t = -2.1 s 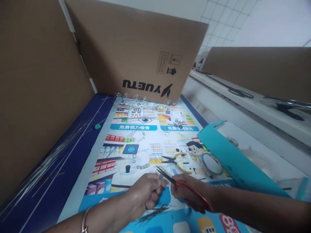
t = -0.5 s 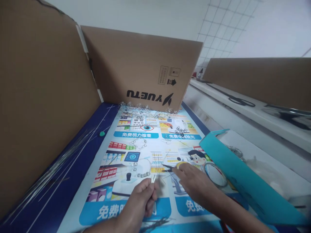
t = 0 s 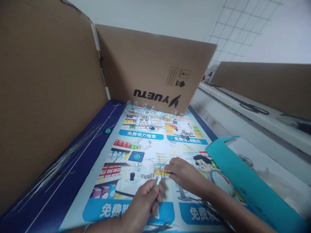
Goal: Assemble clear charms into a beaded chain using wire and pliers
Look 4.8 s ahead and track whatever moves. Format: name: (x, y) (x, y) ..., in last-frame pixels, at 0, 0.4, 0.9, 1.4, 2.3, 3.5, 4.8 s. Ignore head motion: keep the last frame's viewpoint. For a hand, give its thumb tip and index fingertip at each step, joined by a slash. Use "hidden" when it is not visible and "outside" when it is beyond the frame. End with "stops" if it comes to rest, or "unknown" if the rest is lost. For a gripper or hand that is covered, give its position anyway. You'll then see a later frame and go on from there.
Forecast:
bundle of short metal wires: (158, 181) (159, 182) (160, 185) (157, 182) (153, 179) (151, 179) (146, 171)
left hand: (161, 182)/(161, 194) (163, 183)/(162, 195) (164, 185)/(163, 197) (161, 184)/(160, 196) (158, 181)/(160, 193) (155, 180)/(157, 189) (150, 175)/(155, 180)
right hand: (171, 173)/(167, 172) (177, 174)/(176, 177) (173, 163)/(172, 166) (167, 161)/(169, 163) (186, 179)/(189, 184) (159, 174)/(168, 171) (168, 173)/(168, 173)

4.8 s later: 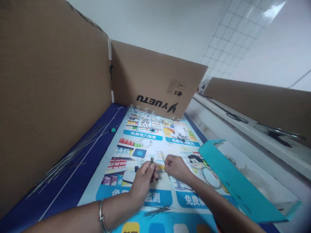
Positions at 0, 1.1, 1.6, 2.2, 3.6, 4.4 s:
bundle of short metal wires: (152, 162) (161, 171) (161, 170) (159, 167) (165, 172) (164, 179)
left hand: (155, 164)/(158, 169) (163, 173)/(165, 176) (163, 173)/(166, 175) (162, 170)/(164, 174) (165, 177)/(165, 181) (171, 182)/(171, 188)
right hand: (168, 167)/(167, 167) (165, 179)/(166, 181) (165, 179)/(162, 178) (158, 223)/(154, 224) (172, 176)/(172, 178) (167, 179)/(164, 181)

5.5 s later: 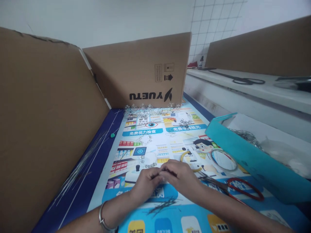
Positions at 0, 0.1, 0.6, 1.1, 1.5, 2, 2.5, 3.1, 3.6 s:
red-handled scissors: (229, 187) (229, 187) (229, 187) (230, 190) (230, 192) (224, 183) (247, 181) (280, 179) (277, 173)
bundle of short metal wires: (160, 172) (161, 171) (160, 172) (162, 169) (166, 170) (170, 171) (216, 156) (252, 149) (252, 148)
left hand: (166, 176)/(167, 180) (167, 177)/(168, 181) (164, 175)/(168, 179) (163, 173)/(166, 178) (165, 174)/(167, 180) (169, 175)/(170, 184) (215, 162)/(214, 170) (257, 154)/(250, 162) (252, 154)/(248, 162)

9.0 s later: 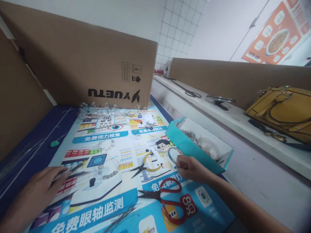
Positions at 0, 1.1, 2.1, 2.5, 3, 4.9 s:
bundle of short metal wires: (73, 168) (68, 175) (63, 168) (77, 182) (79, 182) (85, 187)
left hand: (67, 172)/(70, 171) (65, 178)/(63, 186) (64, 174)/(71, 173) (79, 186)/(86, 185) (81, 189)/(85, 188) (86, 190)/(92, 192)
right hand: (181, 170)/(181, 171) (150, 178)/(147, 180) (94, 193)/(95, 194) (89, 185)/(91, 189) (89, 186)/(91, 193) unknown

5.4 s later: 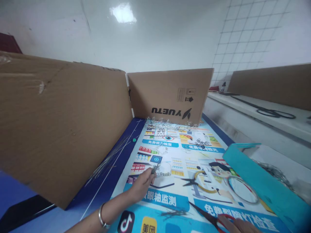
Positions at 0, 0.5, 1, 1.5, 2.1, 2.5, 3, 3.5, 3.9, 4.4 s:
red-handled scissors: (229, 225) outside outside outside outside outside outside outside (289, 194) (284, 193)
bundle of short metal wires: (154, 170) (192, 176) (266, 183) (298, 188) outside (307, 184) outside (310, 179) (280, 167) (258, 165)
left hand: (155, 174)/(154, 181) (193, 183)/(191, 190) (267, 194)/(263, 197) (296, 201)/(289, 203) (296, 187)/(297, 189) (296, 191)/(297, 191) (303, 188)/(305, 185) (291, 179)/(295, 176) (266, 172)/(267, 170) (250, 168)/(245, 166)

